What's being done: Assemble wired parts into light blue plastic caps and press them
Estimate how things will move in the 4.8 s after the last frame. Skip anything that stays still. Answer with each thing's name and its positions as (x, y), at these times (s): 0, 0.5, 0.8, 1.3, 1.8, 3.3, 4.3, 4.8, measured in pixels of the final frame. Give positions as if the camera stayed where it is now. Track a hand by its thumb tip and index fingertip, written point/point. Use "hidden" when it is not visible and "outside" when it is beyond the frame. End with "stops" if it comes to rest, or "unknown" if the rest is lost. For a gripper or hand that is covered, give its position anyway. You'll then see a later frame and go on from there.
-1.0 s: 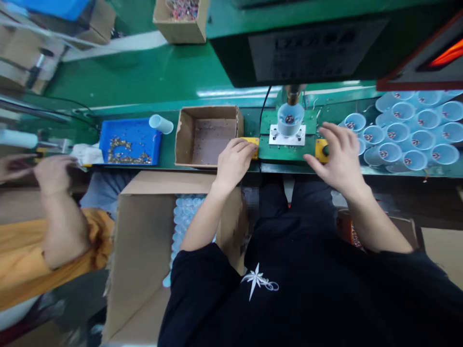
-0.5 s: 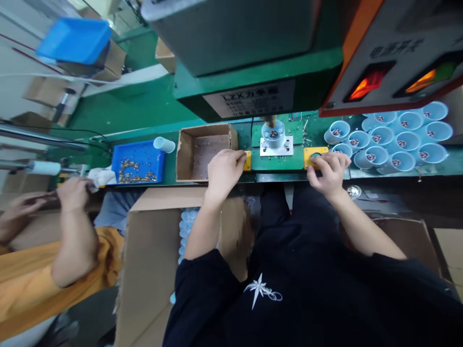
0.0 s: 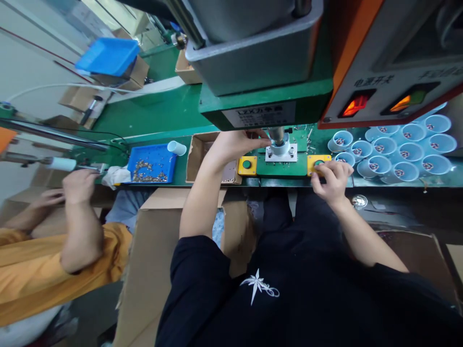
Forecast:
light blue plastic cap: (280, 146) (280, 146) (280, 146) (280, 146) (280, 146) (280, 146) (233, 150) hidden
left hand: (270, 143)/(264, 139) (282, 139)/(274, 136) (281, 140)/(274, 134) (245, 154)/(247, 159) (230, 154)/(235, 155) (232, 153)/(234, 154) (232, 149)/(242, 155) (249, 188)/(252, 187)

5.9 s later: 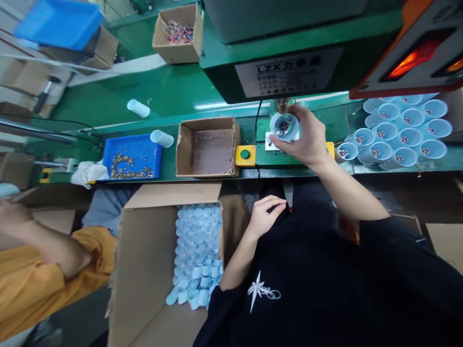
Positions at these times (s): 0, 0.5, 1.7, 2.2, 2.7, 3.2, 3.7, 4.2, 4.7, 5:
light blue plastic cap: (347, 151) (347, 151) (347, 151) (347, 151) (347, 151) (347, 151) (347, 151) (347, 151) (347, 151) (349, 138)
left hand: (285, 204)/(287, 205) (254, 166)/(258, 165) (277, 125)/(271, 118) (284, 124)/(280, 123) (259, 124)/(258, 130) (226, 154)/(229, 150) (229, 167)/(229, 164) (229, 170)/(229, 170) (228, 168)/(230, 166) (228, 167)/(229, 165)
right hand: (270, 137)/(282, 106) (277, 142)/(288, 117) (319, 159)/(318, 157) (319, 160)/(318, 158) (318, 159)/(319, 158) (319, 158)/(317, 155) (312, 149)/(307, 140) unknown

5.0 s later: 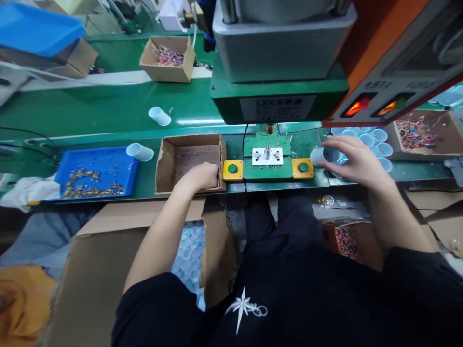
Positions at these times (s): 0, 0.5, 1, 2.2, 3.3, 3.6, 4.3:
light blue plastic cap: (323, 155) (270, 143) stops
left hand: (215, 181)/(215, 180) (215, 179)/(215, 180) (242, 167)/(244, 166) (255, 144)/(259, 145) (268, 143)/(265, 143) (266, 141)/(264, 136) (269, 145)/(269, 140)
right hand: (316, 161)/(318, 144) (257, 151)/(269, 125) (255, 153)/(266, 135) (303, 173)/(303, 169) stops

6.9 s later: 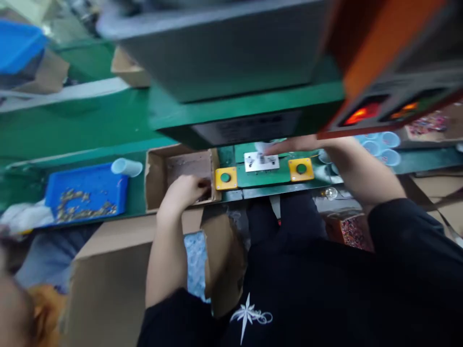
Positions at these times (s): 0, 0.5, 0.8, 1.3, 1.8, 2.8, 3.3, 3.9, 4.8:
left hand: (208, 188)/(210, 192) (206, 186)/(208, 191) (205, 185)/(211, 184) (206, 179)/(213, 176) (207, 178)/(213, 175) (227, 180)/(233, 179) (235, 162)/(241, 161) (258, 146)/(251, 145) (266, 149)/(257, 147)

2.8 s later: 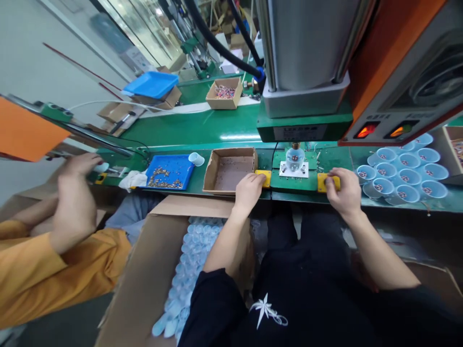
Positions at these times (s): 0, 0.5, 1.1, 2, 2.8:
left hand: (261, 178)/(265, 179) (271, 163)/(276, 164) (292, 154)/(286, 153) (297, 157)/(290, 155) (263, 177)/(264, 180)
right hand: (325, 177)/(326, 171) (323, 187)/(321, 184) stops

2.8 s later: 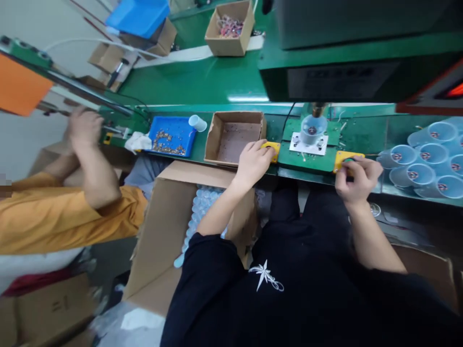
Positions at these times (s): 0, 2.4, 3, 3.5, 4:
light blue plastic cap: (396, 156) (396, 156) (396, 156) (391, 159) (321, 131)
left hand: (271, 152)/(271, 155) (246, 149)/(248, 150) stops

